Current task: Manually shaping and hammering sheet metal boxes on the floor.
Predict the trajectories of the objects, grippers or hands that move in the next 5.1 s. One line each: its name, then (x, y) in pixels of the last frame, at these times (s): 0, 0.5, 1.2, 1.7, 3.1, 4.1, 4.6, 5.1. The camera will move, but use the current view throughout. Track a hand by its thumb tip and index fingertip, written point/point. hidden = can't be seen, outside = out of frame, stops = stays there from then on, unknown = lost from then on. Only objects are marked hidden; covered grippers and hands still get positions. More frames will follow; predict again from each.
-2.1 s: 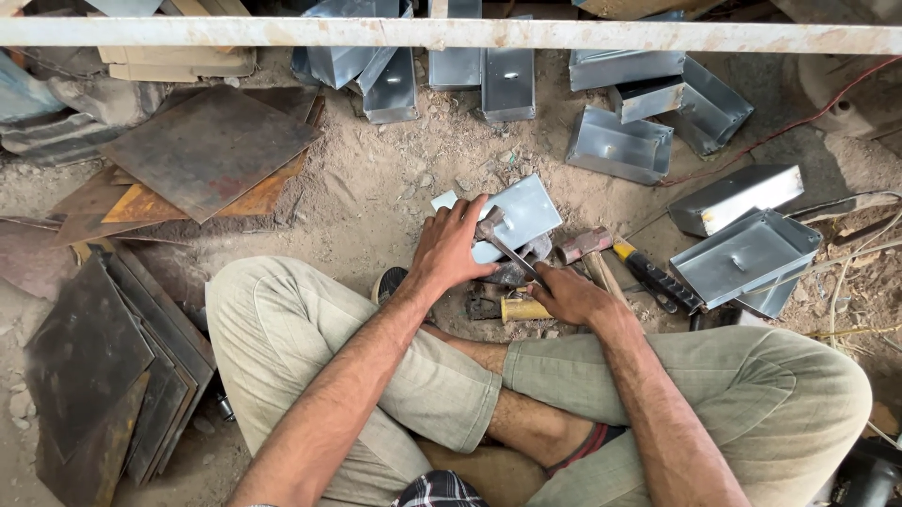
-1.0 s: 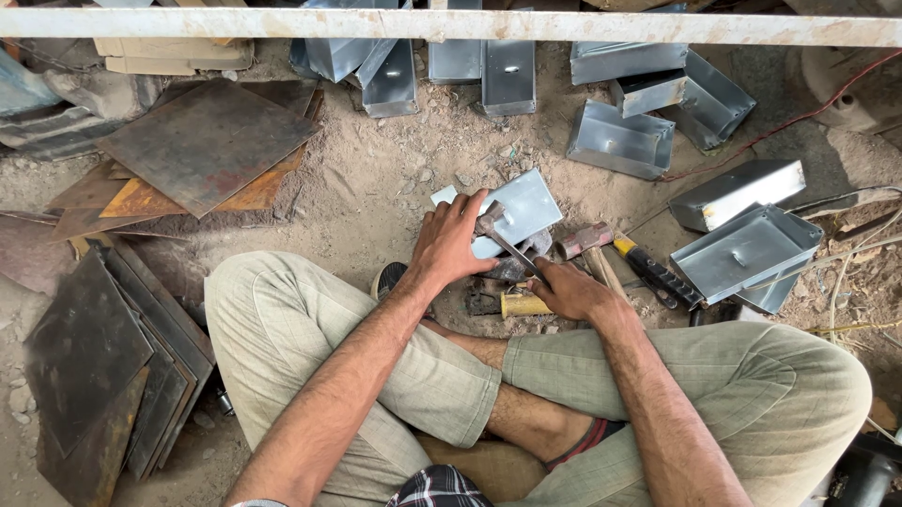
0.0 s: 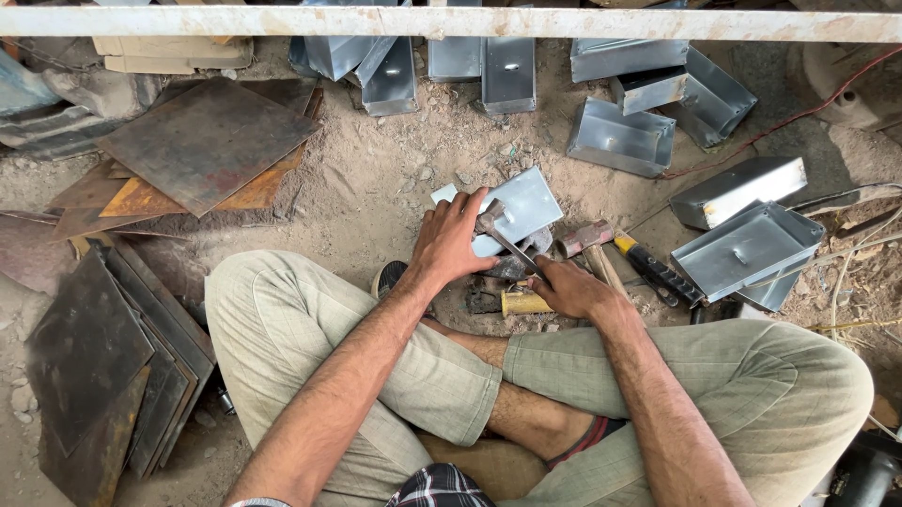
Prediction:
galvanized sheet metal box: (513, 211) (503, 197) (463, 176) (514, 228) (496, 236) stops
small steel-handled hammer: (517, 252) (543, 224) (598, 223) (613, 217) (522, 234) (521, 237) (521, 234) (532, 235)
left hand: (491, 266)/(479, 187) (484, 253)/(462, 180) (474, 224)/(419, 177) (496, 276)/(471, 205) (247, 185)/(217, 131) (280, 257)/(224, 214) (416, 208)/(322, 119) (489, 246)/(433, 164)
right hand: (530, 281)/(537, 270) (555, 241)/(552, 242) (598, 237)/(606, 234) (612, 230)/(611, 247) (532, 244)/(543, 262) stops

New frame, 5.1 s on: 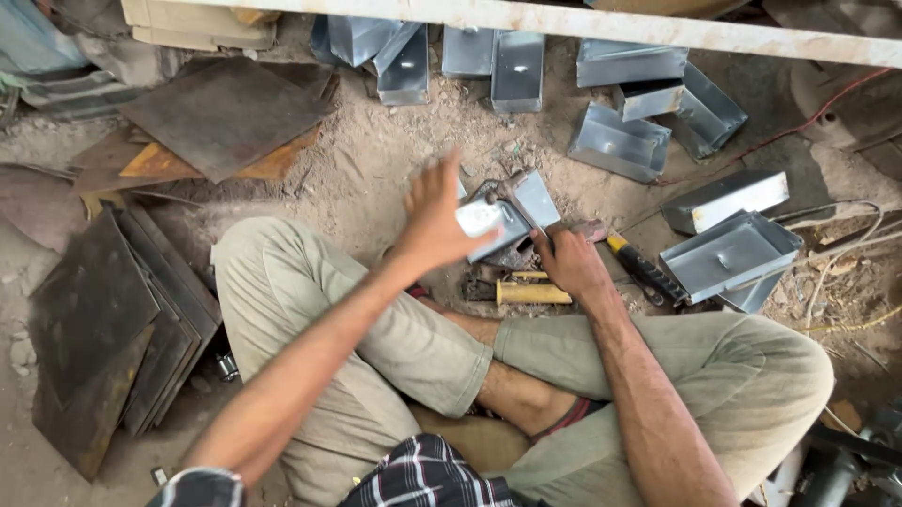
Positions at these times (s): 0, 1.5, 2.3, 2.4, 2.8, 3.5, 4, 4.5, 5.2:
small steel-handled hammer: (533, 223) (530, 224) (555, 207) (565, 203) (566, 207) (555, 209) (568, 203) (565, 204) (547, 210)
left hand: (493, 226)/(446, 144) (487, 269)/(467, 199) stops
right hand: (535, 232)/(546, 251) (534, 243)/(543, 242) (565, 215)/(568, 217) (572, 209)/(574, 211) (573, 216)/(576, 213) (567, 214)/(570, 212) (583, 204)/(576, 221) (563, 213)/(562, 237) (550, 218)/(551, 240)

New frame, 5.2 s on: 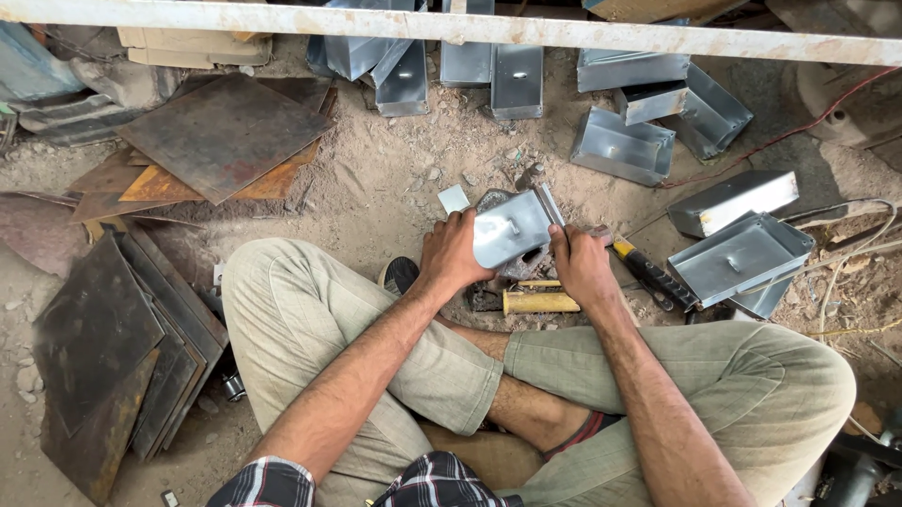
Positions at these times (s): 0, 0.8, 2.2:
small steel-handled hammer: (551, 218) (548, 219) (547, 239)
right hand: (555, 227)/(557, 248) (551, 225)/(556, 248) (560, 228)/(566, 232)

